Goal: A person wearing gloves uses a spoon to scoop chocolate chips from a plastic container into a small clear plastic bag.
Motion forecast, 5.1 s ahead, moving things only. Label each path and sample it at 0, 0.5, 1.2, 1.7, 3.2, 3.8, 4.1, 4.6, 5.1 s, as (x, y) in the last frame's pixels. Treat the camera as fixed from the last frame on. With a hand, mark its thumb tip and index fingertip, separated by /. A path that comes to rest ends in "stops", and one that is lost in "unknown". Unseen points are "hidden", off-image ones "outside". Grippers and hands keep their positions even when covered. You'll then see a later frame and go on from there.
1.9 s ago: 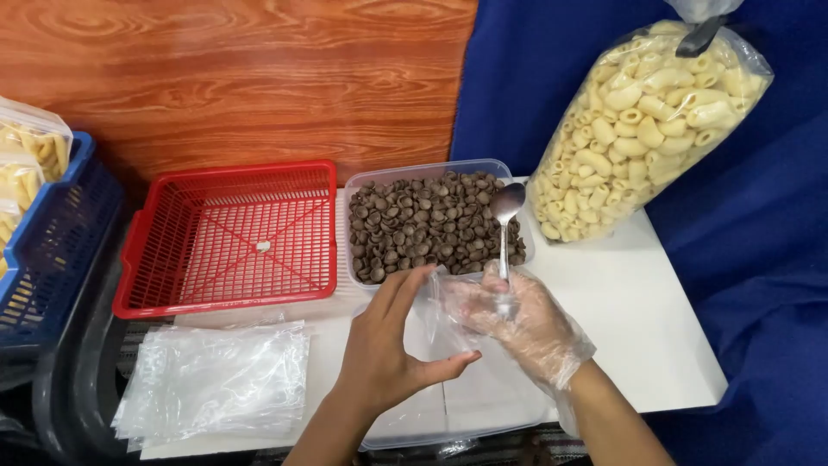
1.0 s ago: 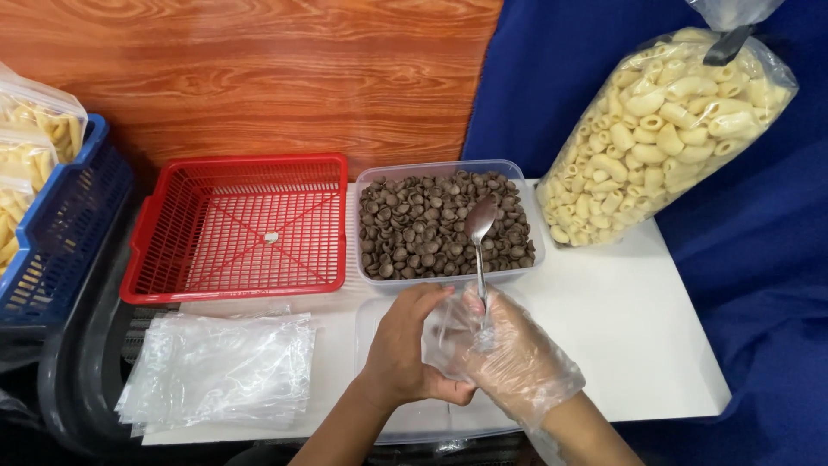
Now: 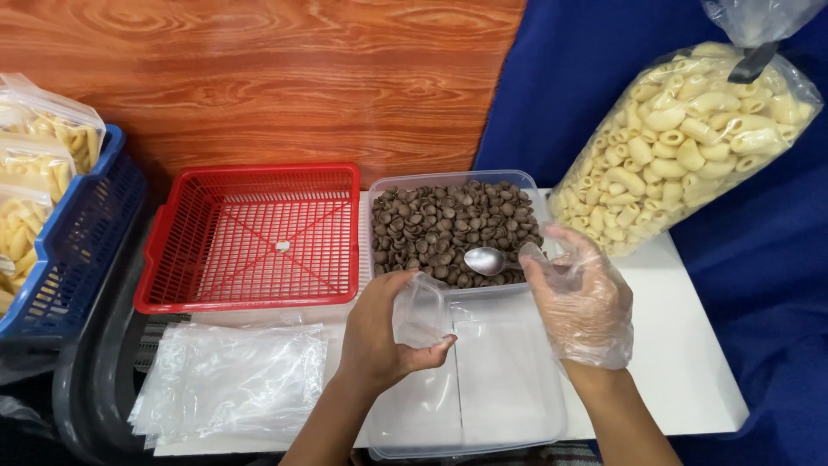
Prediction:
metal spoon: (507, 264) (515, 245) (482, 259) (509, 260) (533, 258) (488, 261) (486, 255) (503, 256) (465, 290)
small clear plastic bag: (422, 313) (423, 309) (421, 306) (429, 297) (429, 305) (417, 296) (419, 294) (429, 291) (441, 296)
left hand: (453, 336)/(414, 276) (455, 337)/(418, 273) (453, 330)/(418, 268) (464, 316)/(424, 258) (467, 326)/(419, 267) (450, 311)/(404, 253) (450, 308)/(405, 251) (456, 305)/(414, 251) (469, 316)/(424, 258)
right hand: (533, 254)/(549, 230) (566, 258)/(544, 256) (531, 250)/(510, 257) (585, 239)/(569, 265) (585, 276)/(571, 270) (540, 253)/(512, 253) (538, 251)/(515, 254) (573, 245)/(555, 256) (516, 312)/(492, 311)

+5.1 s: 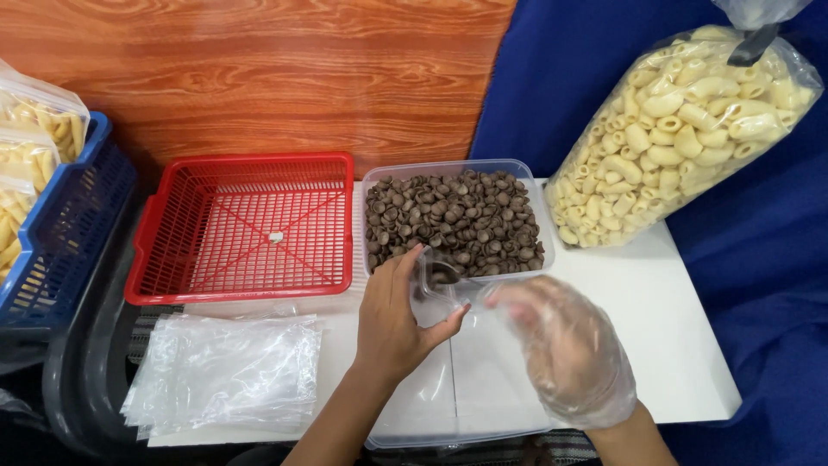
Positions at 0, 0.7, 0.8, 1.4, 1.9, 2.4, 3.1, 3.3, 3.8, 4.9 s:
metal spoon: (461, 281) (528, 252) (520, 253) (511, 248) (500, 272) (544, 241) (497, 256) (493, 253) (513, 253) (449, 348)
small clear plastic bag: (437, 287) (425, 293) (425, 293) (427, 290) (433, 289) (418, 304) (423, 300) (424, 296) (430, 292) (453, 329)
left hand: (465, 307)/(420, 248) (458, 309)/(413, 250) (459, 309)/(412, 249) (459, 306)/(414, 247) (466, 303)/(418, 245) (451, 323)/(405, 267) (454, 309)/(415, 255) (457, 306)/(414, 249) (461, 302)/(416, 243) (488, 377)/(451, 288)
right hand: (512, 303)/(488, 302) (590, 253)/(587, 253) (570, 248)/(560, 251) (580, 239)/(557, 244) (584, 258)/(557, 272) (631, 269)/(604, 263) (555, 241)/(535, 250) (553, 239)/(533, 246) (592, 240)/(573, 253) (482, 364)/(476, 338)

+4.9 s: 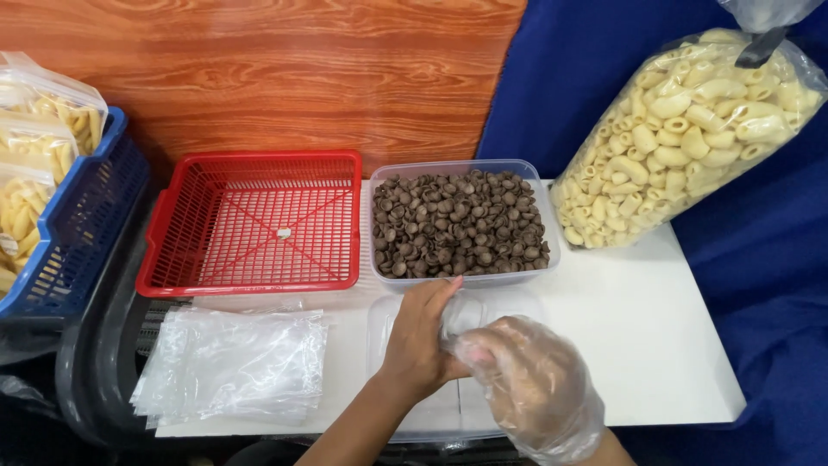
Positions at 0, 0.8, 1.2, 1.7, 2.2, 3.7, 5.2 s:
metal spoon: (455, 342) (557, 253) (524, 232) (492, 245) (516, 243) (551, 250) (482, 253)
small clear plastic bag: (459, 324) (445, 302) (432, 299) (430, 290) (437, 288) (440, 303) (411, 281)
left hand: (494, 371)/(458, 283) (476, 326)/(439, 258) (466, 315)/(420, 252) (464, 306)/(423, 247) (466, 302)/(423, 242) (473, 317)/(426, 258) (441, 286)/(389, 240)
right hand: (487, 358)/(482, 333) (692, 296)/(646, 289) (591, 255)/(563, 250) (539, 256)/(525, 243) (600, 243)/(567, 248) (627, 268)/(607, 260) (535, 253)/(516, 253)

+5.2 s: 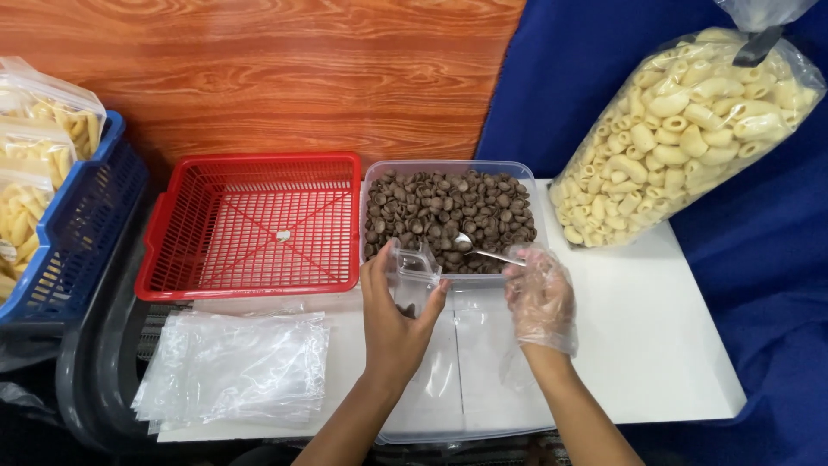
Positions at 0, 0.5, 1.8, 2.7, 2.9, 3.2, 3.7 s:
metal spoon: (483, 252) (510, 247) (535, 246) (489, 245) (499, 243) (502, 255) (473, 302)
small clear plastic bag: (413, 282) (433, 291) (435, 294) (434, 291) (436, 290) (439, 288) (461, 306)
left hand: (443, 286)/(390, 241) (468, 301)/(418, 244) (471, 308)/(421, 250) (468, 303)/(419, 247) (470, 302)/(421, 244) (471, 300)/(420, 245) (492, 328)/(453, 262)
right hand: (535, 253)/(516, 253) (594, 243)/(575, 254) (590, 262)/(559, 256) (550, 244)/(533, 248) (567, 242)/(553, 249) (584, 247)/(560, 256) (516, 308)/(502, 293)

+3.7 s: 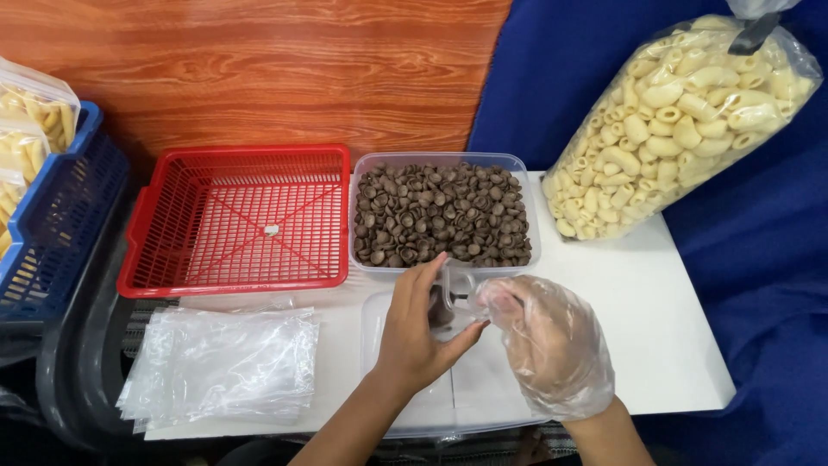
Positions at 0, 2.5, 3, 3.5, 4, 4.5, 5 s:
metal spoon: (463, 298) (533, 255) (529, 249) (502, 291) (481, 306) (522, 224) (483, 243)
small clear plastic bag: (452, 302) (462, 253) (467, 239) (461, 285) (449, 289) (404, 276) (421, 275)
right hand: (505, 303)/(492, 288) (526, 246)/(509, 258) (525, 237)/(503, 241) (511, 287)/(480, 268) (538, 351)/(515, 328) (545, 244)/(546, 227) (515, 237)/(508, 225)

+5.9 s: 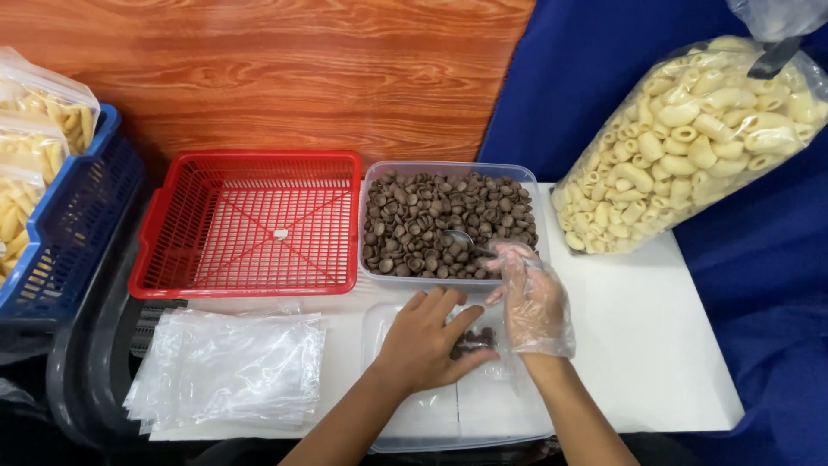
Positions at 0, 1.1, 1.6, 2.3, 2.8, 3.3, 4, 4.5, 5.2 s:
metal spoon: (479, 249) (500, 257) (545, 277) (552, 277) (508, 259) (484, 264) (517, 281) (475, 332) (495, 330)
small clear plastic bag: (474, 339) (435, 305) (440, 300) (411, 298) (407, 299) (418, 297) (429, 301) (450, 336) (439, 332)
left hand: (495, 355)/(481, 311) (477, 343)/(435, 267) (486, 329)/(435, 262) (457, 322)/(406, 265) (448, 311)/(399, 263) (458, 314)/(402, 264) (472, 322)/(413, 267) (489, 370)/(447, 294) (476, 360)/(433, 287)
right hand: (510, 257)/(496, 254) (528, 252)/(515, 249) (603, 274)/(576, 275) (598, 303)/(572, 293) (552, 262)/(529, 259) (519, 258)/(493, 258) (557, 272)/(541, 276) (493, 335)/(479, 325) (529, 424)/(531, 408)

